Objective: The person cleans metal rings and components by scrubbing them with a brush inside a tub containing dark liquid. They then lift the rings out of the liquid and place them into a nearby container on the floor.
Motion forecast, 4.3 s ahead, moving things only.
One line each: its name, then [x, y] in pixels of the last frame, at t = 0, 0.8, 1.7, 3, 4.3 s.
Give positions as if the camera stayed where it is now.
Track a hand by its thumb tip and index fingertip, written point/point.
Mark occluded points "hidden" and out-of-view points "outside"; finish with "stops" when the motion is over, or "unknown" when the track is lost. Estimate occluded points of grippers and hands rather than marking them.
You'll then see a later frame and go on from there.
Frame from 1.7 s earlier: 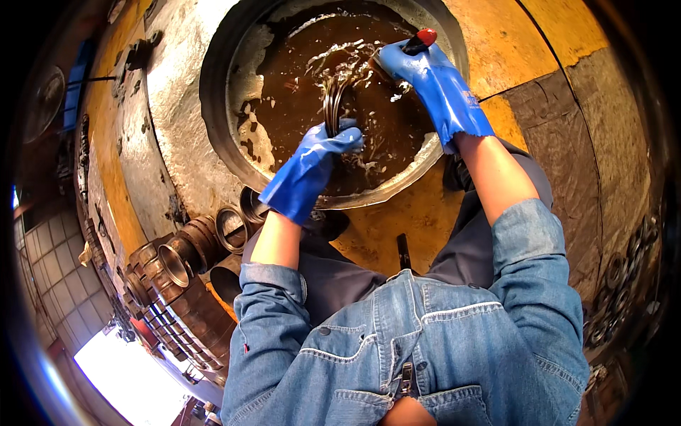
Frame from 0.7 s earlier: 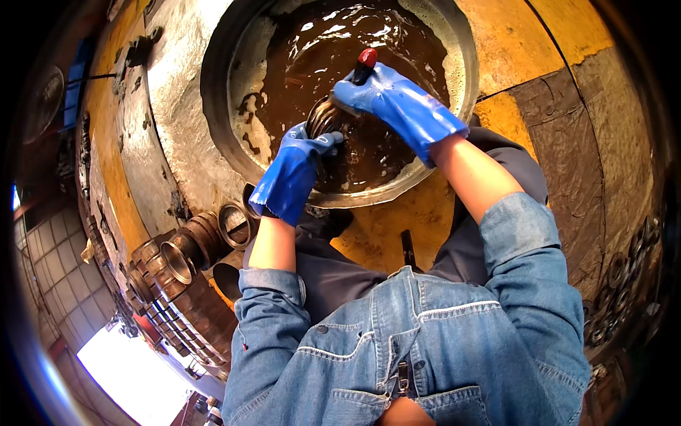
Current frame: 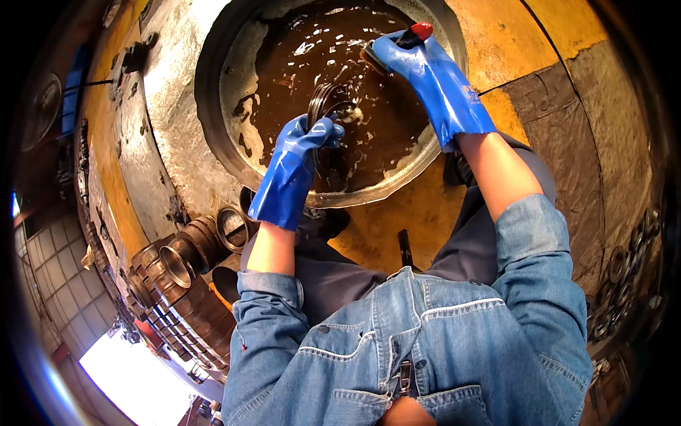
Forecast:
paintbrush with red-tipped black handle: [395, 47] [378, 76] [364, 70] [327, 94] [328, 97]
thick bundle of dark metal rings: [330, 115] [321, 125] [323, 128] [314, 137] [311, 142]
left hand: [328, 120]/[333, 120] [330, 134]/[329, 130] [335, 134]/[338, 135] [324, 140]/[325, 125] [319, 134]/[321, 120]
right hand: [381, 43]/[385, 49] [360, 83]/[365, 88] [354, 78]/[366, 84] [318, 101]/[328, 109] [314, 99]/[315, 103]

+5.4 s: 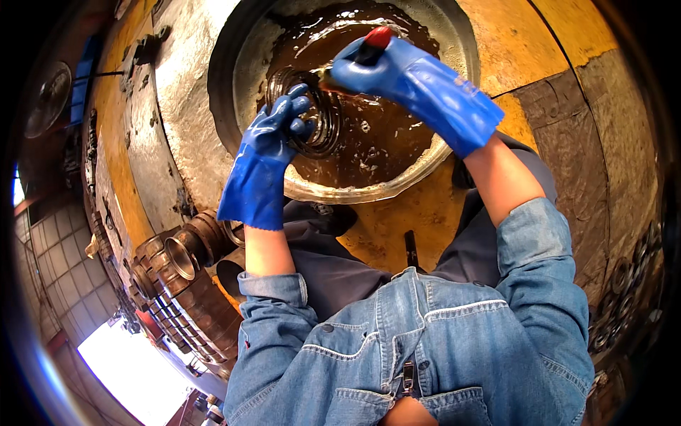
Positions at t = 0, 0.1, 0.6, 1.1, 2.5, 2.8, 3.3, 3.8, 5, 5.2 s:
paintbrush with red-tipped black handle: [356, 62] [342, 78] [349, 105] [384, 136] [309, 116] stops
thick bundle of dark metal rings: [303, 112] [299, 114] [308, 106] [302, 115] [323, 101] [316, 85] [334, 84] [317, 99] [322, 84] [320, 81]
small bunch of thin metal rings: hidden hidden hidden hidden hidden hidden [333, 61] [374, 22] [399, 40] [403, 37]
left hand: [279, 100]/[300, 88] [274, 103]/[295, 87] [300, 100]/[315, 90] [272, 103]/[295, 92] [287, 98]/[302, 83] [282, 93]/[291, 84] [295, 92]/[312, 83] [278, 101]/[293, 89] [285, 100]/[299, 86] [276, 96]/[297, 75]
right hand: [345, 73]/[355, 74] [324, 88]/[324, 86] [319, 116]/[334, 125] [378, 129]/[395, 128] [359, 80]/[366, 86] [359, 43]/[357, 46] [375, 21]/[355, 33] outside [367, 39]/[352, 49] [373, 34]/[363, 40]

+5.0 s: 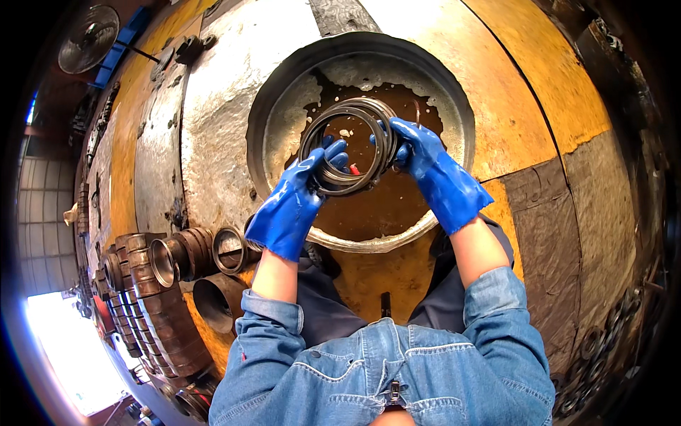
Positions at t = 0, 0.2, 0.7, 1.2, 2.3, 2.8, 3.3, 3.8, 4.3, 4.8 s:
thick bundle of dark metal rings: [348, 147] [348, 145] [344, 148] [341, 153] [329, 145] [319, 139] [327, 138] [307, 138] [314, 133] [323, 138]
small bunch of thin metal rings: [416, 126] [419, 123] [407, 126] [399, 135] hidden [364, 145] [383, 131] [411, 107] [398, 132] [391, 122]
left hand: [316, 152]/[328, 143] [310, 146]/[330, 134] [306, 146]/[326, 139] [297, 147]/[321, 137] [297, 146]/[317, 141] [298, 147]/[308, 140] [306, 146]/[317, 136] [284, 144]/[297, 132] [272, 144]/[290, 125] [304, 150]/[312, 136]
right hand: [393, 119]/[378, 124] [399, 117]/[389, 119] [384, 128]/[386, 128] [381, 135]/[383, 137] [379, 146]/[382, 152] [377, 132]/[379, 143] [395, 115]/[386, 117] [442, 91]/[430, 90] [390, 113]/[375, 128] [375, 130]/[374, 136]

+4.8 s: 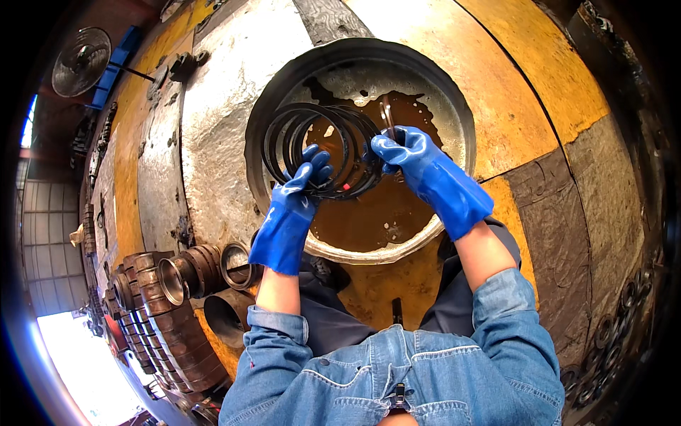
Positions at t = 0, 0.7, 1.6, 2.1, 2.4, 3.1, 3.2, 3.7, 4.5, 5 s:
thick bundle of dark metal rings: [321, 151] [352, 160] [356, 155] [293, 138] [172, 264] [288, 349] [260, 341] [260, 354] hidden hidden
small bunch of thin metal rings: [388, 130] [409, 127] [418, 128] [403, 131] [392, 139] [419, 162] [419, 158] [407, 169] [375, 166] [215, 223]
left hand: [304, 164]/[311, 148] [332, 172]/[333, 150] [328, 165]/[338, 146] [249, 145]/[268, 133] [158, 271]/[164, 261] [269, 353]/[271, 345] [246, 354]/[249, 345] [240, 340]/[240, 339] [327, 181]/[332, 171] [205, 203]/[214, 204]
right hand: [373, 140]/[372, 145] [395, 126]/[394, 127] [402, 119]/[402, 119] [392, 117]/[384, 121] [378, 133]/[368, 134] [414, 140]/[405, 144] [410, 141]/[402, 145] [412, 144]/[402, 150] [417, 122]/[398, 133] [365, 164]/[358, 160]

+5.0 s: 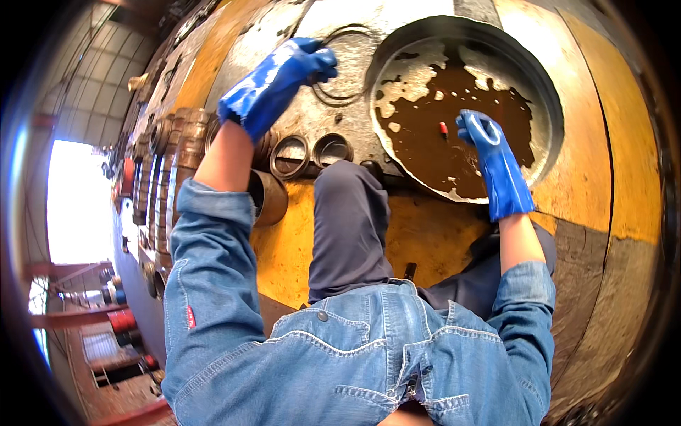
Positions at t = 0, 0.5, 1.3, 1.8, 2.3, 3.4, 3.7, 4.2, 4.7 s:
small bunch of thin metal rings: [346, 65] [293, 167] [328, 159] [333, 156] [337, 156] [326, 151] stops
left hand: [337, 55]/[339, 63] [283, 161]/[289, 161] [319, 169]/[327, 175] [326, 163]/[332, 171] [330, 168]/[333, 172] [296, 112]/[308, 110] [380, 69]/[394, 70] [438, 146]/[451, 122] [430, 174]/[430, 175]
right hand: [470, 116]/[462, 113] [451, 175]/[452, 176] [450, 180]/[452, 182] [450, 183]/[452, 183] [457, 189]/[459, 186] [433, 174]/[445, 164] [457, 146]/[471, 141] [521, 116]/[521, 112] [497, 96]/[497, 107]

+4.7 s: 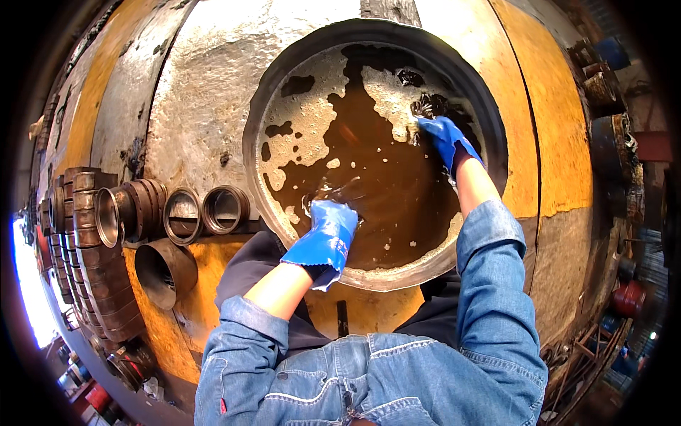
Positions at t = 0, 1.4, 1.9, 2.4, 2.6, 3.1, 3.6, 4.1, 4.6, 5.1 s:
paintbrush with red-tipped black handle: hidden [286, 145] [278, 125] [288, 122] [288, 118] [276, 115] [285, 109] [291, 118] [296, 128] [293, 134]
copper-toned metal ring: hidden [288, 193] [288, 193] [288, 193] [288, 193] [288, 193] [288, 193] [298, 212] [307, 210] [307, 210]
copper-toned metal ring stack: hidden hidden hidden [334, 154] [333, 180] [356, 189] stops
left hand: [344, 227]/[344, 225] [282, 171]/[265, 176] [286, 149]/[269, 160] [295, 143]/[276, 155] [291, 144]/[273, 155] [285, 142]/[267, 153] [294, 137]/[277, 144] [296, 144]/[277, 150] [299, 154]/[280, 158] [300, 156]/[280, 162]
right hand: [422, 121]/[421, 131] [366, 74]/[384, 78] [337, 108]/[341, 119] [356, 193]/[350, 156] [369, 207]/[357, 172] [312, 93]/[318, 76] [310, 115]/[314, 119] [355, 213]/[368, 187] [405, 114]/[411, 95] [445, 135]/[446, 142]

